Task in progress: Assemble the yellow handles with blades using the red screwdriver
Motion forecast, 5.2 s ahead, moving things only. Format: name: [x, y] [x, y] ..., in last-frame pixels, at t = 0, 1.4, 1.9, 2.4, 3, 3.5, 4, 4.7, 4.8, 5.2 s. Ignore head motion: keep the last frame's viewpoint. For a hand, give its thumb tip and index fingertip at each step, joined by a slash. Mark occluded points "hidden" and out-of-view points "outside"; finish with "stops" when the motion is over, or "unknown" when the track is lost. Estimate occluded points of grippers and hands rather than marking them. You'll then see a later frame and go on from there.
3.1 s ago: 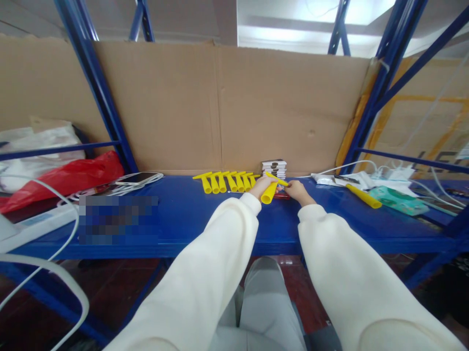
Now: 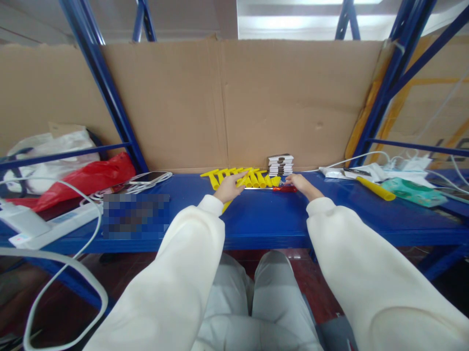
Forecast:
yellow T-shaped scraper handle: [232, 191] [233, 191] [233, 190] [257, 181] [257, 182] [257, 182] [257, 182] [259, 183] stops
thin metal blade: hidden hidden hidden [269, 178] [276, 176] [287, 177] [296, 179] hidden hidden hidden
left hand: [243, 187]/[249, 174] [243, 187]/[249, 172] [243, 187]/[249, 173] [250, 188]/[262, 181] [246, 189]/[259, 183] [245, 189]/[259, 183] [247, 190]/[260, 184] [249, 192]/[258, 187] stops
right hand: [286, 177]/[282, 181] [288, 177]/[282, 181] [287, 177]/[281, 181] [276, 174]/[273, 181] [276, 176]/[275, 179] unknown

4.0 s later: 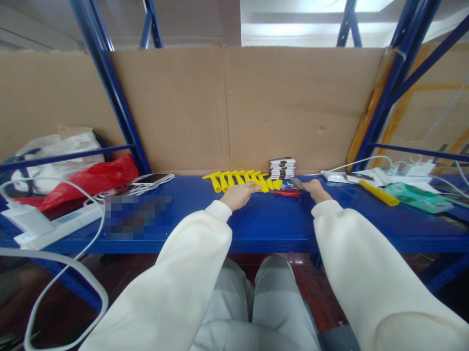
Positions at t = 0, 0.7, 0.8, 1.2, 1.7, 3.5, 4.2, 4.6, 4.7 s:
left hand: [248, 193]/[262, 187] [251, 195]/[260, 190] [251, 195]/[260, 190] [251, 196]/[260, 192] [251, 196]/[263, 189] [253, 196]/[261, 192] [252, 196]/[262, 190] [250, 193]/[260, 175] [250, 193]/[259, 175]
right hand: [295, 181]/[301, 182] [279, 180]/[275, 170] [273, 183]/[266, 171] [270, 189]/[255, 179] [270, 189]/[255, 181] unknown

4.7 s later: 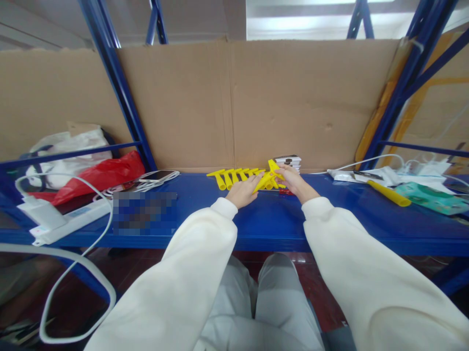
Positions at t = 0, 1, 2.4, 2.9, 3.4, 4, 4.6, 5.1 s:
yellow T-shaped scraper handle: [267, 177] [211, 178] stops
yellow T-shaped scraper handle: [386, 192] [386, 192] [378, 188] [323, 175] [271, 162] [259, 177] [261, 182] [266, 196]
black and white card sleeve: [347, 175] [347, 175] [362, 177] [314, 165] [263, 152] [248, 170] [252, 177] [260, 182]
left hand: [255, 191]/[264, 173] [215, 183]/[215, 181] [224, 174]/[222, 163] [224, 175]/[221, 162] [229, 168]/[223, 160] [243, 172]/[240, 168] [245, 176]/[246, 173] [253, 183]/[253, 182]
right hand: [272, 173]/[270, 167] [279, 169]/[279, 170] [370, 194]/[367, 191] unknown

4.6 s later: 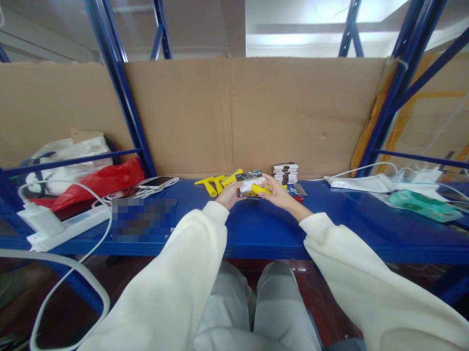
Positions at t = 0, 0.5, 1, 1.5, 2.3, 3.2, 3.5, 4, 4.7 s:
yellow T-shaped scraper handle: [259, 189] [264, 203] [261, 198] [236, 185] [234, 194] [234, 196] [233, 198] [229, 203] [228, 203]
black and white card sleeve: [251, 184] [258, 190] [263, 192] [262, 188] [322, 180] [317, 184] stops
left hand: [243, 183]/[245, 180] [251, 190]/[251, 189] [246, 178]/[241, 182] [243, 180]/[230, 176] [241, 184]/[237, 179] [242, 186]/[239, 179] [243, 188]/[241, 184] [238, 195]/[237, 192] [237, 195]/[237, 192]
right hand: [255, 192]/[257, 173] [261, 187]/[275, 192] [273, 198]/[281, 198] [267, 184]/[268, 181] [326, 177]/[331, 171] unknown

